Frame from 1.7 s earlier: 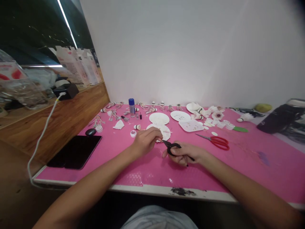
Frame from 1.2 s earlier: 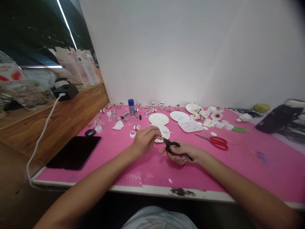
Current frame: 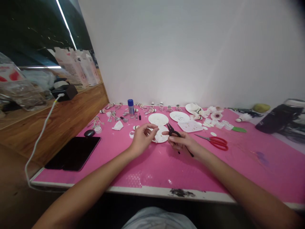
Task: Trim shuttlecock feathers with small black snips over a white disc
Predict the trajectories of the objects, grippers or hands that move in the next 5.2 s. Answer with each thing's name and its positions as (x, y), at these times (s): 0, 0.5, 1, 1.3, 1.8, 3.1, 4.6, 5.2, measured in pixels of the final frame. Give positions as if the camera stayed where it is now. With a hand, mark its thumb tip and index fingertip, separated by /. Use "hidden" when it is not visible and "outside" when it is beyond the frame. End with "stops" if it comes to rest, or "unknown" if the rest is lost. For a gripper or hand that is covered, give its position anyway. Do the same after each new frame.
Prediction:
left hand: (158, 128)/(157, 128) (159, 130)/(157, 130) (160, 133)/(159, 132) (160, 133)/(160, 132) (160, 134)/(160, 134) (164, 134)/(162, 134) stops

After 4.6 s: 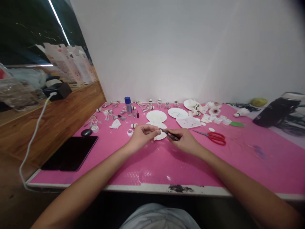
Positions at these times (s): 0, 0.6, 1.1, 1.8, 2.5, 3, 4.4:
small black snips: (170, 134) (170, 134) (170, 133) (170, 134) (171, 132) (170, 133) (181, 120)
left hand: (163, 131)/(160, 132) (160, 131)/(160, 132) (159, 128)/(157, 131) (158, 127)/(157, 131) (156, 131)/(159, 129) (157, 131)/(159, 130) (152, 125)/(151, 126)
right hand: (168, 139)/(161, 131) (167, 139)/(160, 132) (165, 139)/(160, 130) (165, 138)/(160, 130) (169, 135)/(164, 124) (170, 135)/(164, 126) (178, 123)/(176, 118)

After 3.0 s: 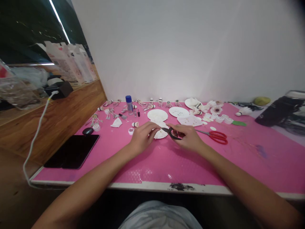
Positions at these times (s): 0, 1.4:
small black snips: (172, 132) (183, 119)
left hand: (158, 130)/(161, 129) (153, 123)/(153, 124)
right hand: (171, 134)/(165, 125) (179, 122)/(177, 117)

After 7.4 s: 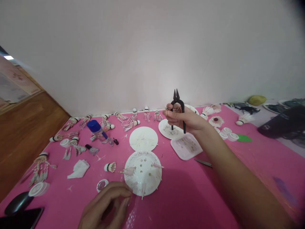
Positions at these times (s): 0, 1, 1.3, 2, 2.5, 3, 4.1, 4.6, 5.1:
small black snips: (177, 106) (161, 197) (164, 215) (168, 222) (162, 201) (155, 197) (155, 194) (155, 196) (152, 197)
left hand: (126, 198)/(129, 196) outside/(134, 214) outside/(140, 218) (137, 220)/(139, 208) (132, 207)/(138, 200) (136, 207)/(137, 195) (129, 202)/(122, 182) (129, 204)/(123, 186) (129, 204)/(124, 187)
right hand: (167, 114)/(171, 109) (136, 217)/(148, 190) outside/(152, 207) (139, 224)/(157, 219) (139, 210)/(155, 200) (136, 208)/(150, 195) (133, 210)/(149, 189) (132, 212)/(149, 190) (132, 215)/(147, 194)

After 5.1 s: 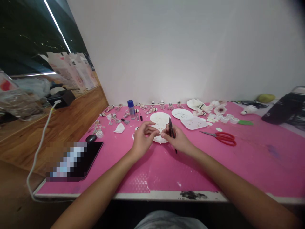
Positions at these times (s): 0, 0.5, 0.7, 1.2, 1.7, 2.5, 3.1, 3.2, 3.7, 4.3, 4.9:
small black snips: (171, 128) (170, 129) (170, 130) (170, 129) (170, 129) (169, 129) (166, 136) stops
right hand: (160, 133)/(167, 131) (160, 133)/(167, 132) (160, 133)/(167, 132) (159, 134)/(166, 133) (159, 134)/(167, 133) (161, 133)/(162, 130) (169, 142)/(162, 132) (169, 143)/(163, 135) stops

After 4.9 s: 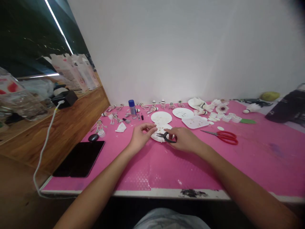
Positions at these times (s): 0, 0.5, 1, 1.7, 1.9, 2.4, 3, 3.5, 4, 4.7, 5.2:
left hand: (157, 127)/(156, 128) (158, 128)/(157, 129) (158, 129)/(158, 130) (159, 130)/(158, 131) (159, 130)/(158, 131) (159, 130)/(158, 131) (159, 131)/(158, 132) (160, 132)/(159, 133) (160, 132)/(160, 133) (158, 129)/(158, 130) (159, 129)/(158, 130)
right hand: (169, 141)/(163, 134) (169, 142)/(163, 134) (170, 142)/(164, 134) (169, 143)/(164, 136) (168, 143)/(164, 136) (169, 143)/(165, 138) stops

